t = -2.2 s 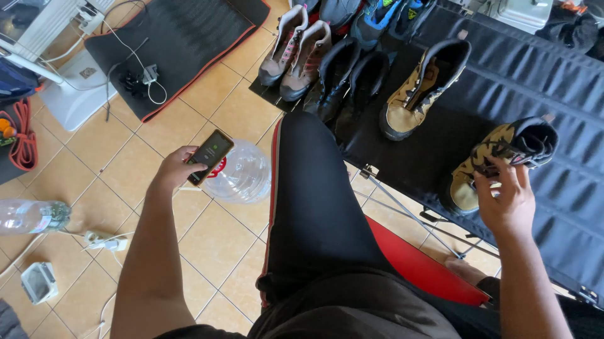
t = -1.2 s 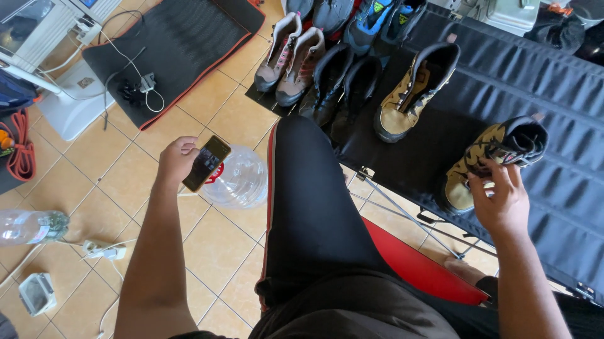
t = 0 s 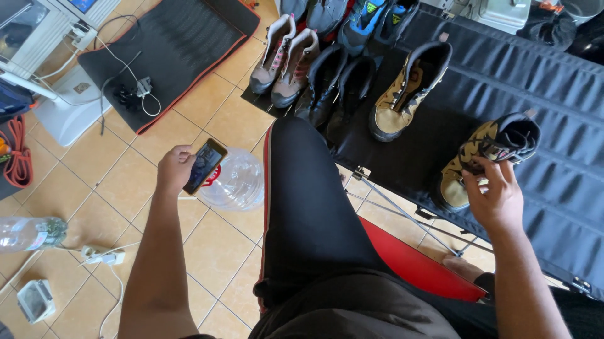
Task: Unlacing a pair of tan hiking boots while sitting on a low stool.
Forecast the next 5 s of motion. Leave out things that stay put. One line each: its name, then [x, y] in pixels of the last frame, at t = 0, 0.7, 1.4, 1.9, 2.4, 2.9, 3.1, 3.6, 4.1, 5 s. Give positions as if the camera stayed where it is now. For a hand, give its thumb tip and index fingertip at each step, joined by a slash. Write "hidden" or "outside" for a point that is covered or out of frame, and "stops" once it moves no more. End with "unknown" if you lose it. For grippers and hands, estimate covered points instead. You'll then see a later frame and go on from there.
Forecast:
black shoelace: [478, 160] [478, 160] [485, 166] [481, 171] [508, 150] [493, 152] [491, 161] [505, 144] [490, 157] [495, 163]
left hand: [193, 156]/[191, 149] [317, 100]/[327, 89] [500, 155]/[493, 141] [486, 158]/[482, 152] [461, 154]/[461, 150] [420, 127]/[427, 105] [482, 162]/[483, 143] [472, 128]/[464, 131] [455, 129]/[450, 136] [494, 137]/[494, 134]
right hand: [467, 175]/[478, 162] [474, 171]/[479, 155] [535, 142]/[543, 134] [529, 133]/[528, 139] outside outside [522, 163]/[543, 145] [560, 159]/[565, 157] [538, 191]/[535, 185] [534, 153]/[531, 164]

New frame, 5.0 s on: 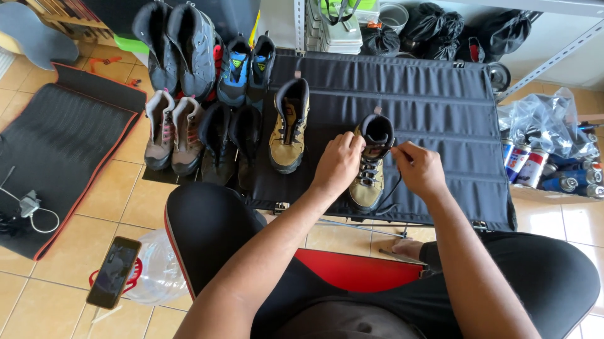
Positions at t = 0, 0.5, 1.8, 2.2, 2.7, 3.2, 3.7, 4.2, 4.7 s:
black shoelace: [374, 168] [371, 168] [377, 180] [374, 177] [370, 171] stops
left hand: [361, 149]/[360, 148] [360, 155]/[362, 151] [375, 149]/[376, 143] [372, 155]/[375, 144] [314, 163]/[317, 160] [61, 297]/[64, 287] [88, 300]/[89, 290] [88, 302]/[88, 291] [82, 301]/[87, 292]
right hand: [394, 151]/[397, 160] [392, 152]/[398, 152] [386, 146]/[389, 148] [381, 151]/[392, 154] [391, 149]/[397, 155] [391, 144]/[392, 149] [387, 145]/[394, 155] stops

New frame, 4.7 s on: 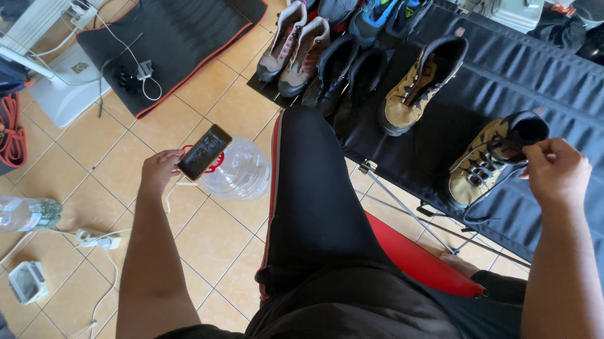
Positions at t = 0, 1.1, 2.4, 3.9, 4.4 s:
black shoelace: [486, 167] [486, 167] [488, 165] [491, 161] [497, 156]
left hand: [179, 159]/[184, 154] [183, 163]/[186, 151] [382, 108]/[394, 104] [519, 147]/[522, 141] [508, 142]/[520, 132]
right hand: [532, 150]/[528, 158] [531, 149]/[529, 155] [516, 146]/[526, 151] [531, 148]/[528, 134] [530, 144]/[532, 134]

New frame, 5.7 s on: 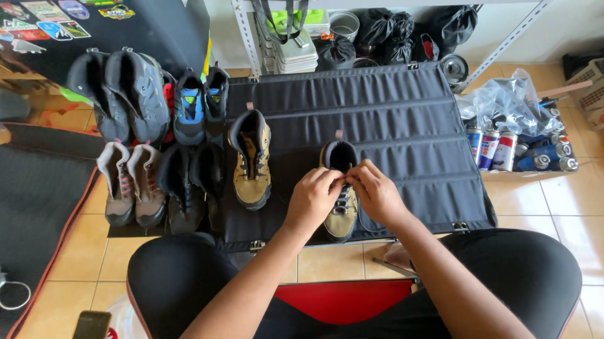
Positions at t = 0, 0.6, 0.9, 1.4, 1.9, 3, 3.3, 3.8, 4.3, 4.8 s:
black shoelace: [342, 195] [339, 198] [338, 196] [340, 191] [340, 192] [337, 196] [337, 197] [331, 176] [341, 202] [342, 191]
left hand: [342, 180]/[342, 178] [335, 184]/[332, 182] [335, 180]/[333, 179] [339, 178]/[340, 173] [334, 175]/[333, 176] [328, 173]/[329, 175] [331, 176]/[335, 184] [253, 139]/[254, 144] [332, 199]/[334, 170] [322, 182]/[325, 168]
right hand: [347, 178]/[349, 176] [342, 189]/[345, 188] [347, 182]/[346, 174] [349, 180]/[348, 174] [346, 178]/[344, 177] [348, 180]/[343, 181] [349, 179]/[346, 178] [356, 177]/[355, 177] [345, 191]/[345, 185] [461, 138]/[457, 138]

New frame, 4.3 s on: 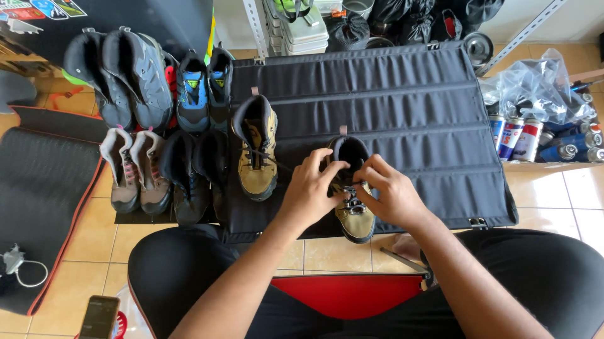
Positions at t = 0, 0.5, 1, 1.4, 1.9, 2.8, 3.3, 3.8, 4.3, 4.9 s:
tan hiking boot: [351, 186] [348, 186] [349, 189] [349, 189] [350, 190] [349, 190] [349, 190] [351, 187] [347, 168] [348, 164]
black shoelace: [352, 198] [353, 184] [349, 195] [350, 187] [367, 178] [353, 183] [347, 195] [356, 193] [352, 183] [356, 176]
left hand: [342, 194]/[345, 163] [332, 176]/[336, 161] [343, 179]/[343, 176] [325, 171]/[326, 172] [337, 184]/[333, 183] [265, 134]/[273, 134] [303, 156]/[283, 145] [348, 190]/[353, 166] [341, 172]/[345, 164] [349, 185]/[361, 163]
right hand: [357, 186]/[357, 180] [489, 130]/[484, 131] [363, 193]/[362, 175] [373, 185]/[381, 180] [423, 159]/[426, 153] [460, 153]/[463, 152] [430, 150]/[434, 127] [364, 183]/[365, 182] [361, 188]/[359, 194] [359, 185]/[353, 188]

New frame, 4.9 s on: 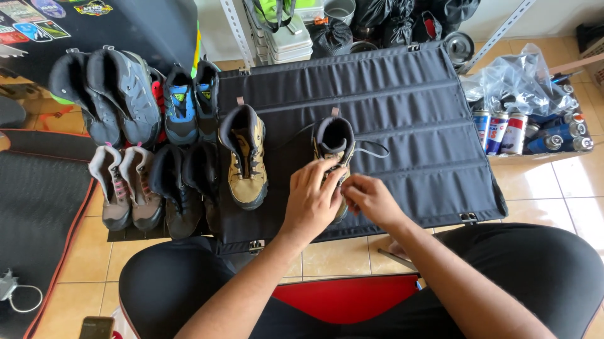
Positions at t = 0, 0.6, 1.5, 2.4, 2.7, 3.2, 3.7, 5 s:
left hand: [337, 188]/[346, 166] [330, 199]/[336, 194] [328, 201]/[333, 199] [328, 179]/[333, 185] [341, 182]/[343, 181] [354, 198]/[353, 196] [322, 182]/[322, 173] [334, 187]/[333, 178]
right hand: [347, 188]/[342, 191] [347, 183]/[345, 190] [348, 204]/[348, 210] [387, 152]/[385, 124] [366, 165]/[359, 169] [353, 173]/[354, 178] [350, 184]/[358, 171] [341, 184]/[340, 164]

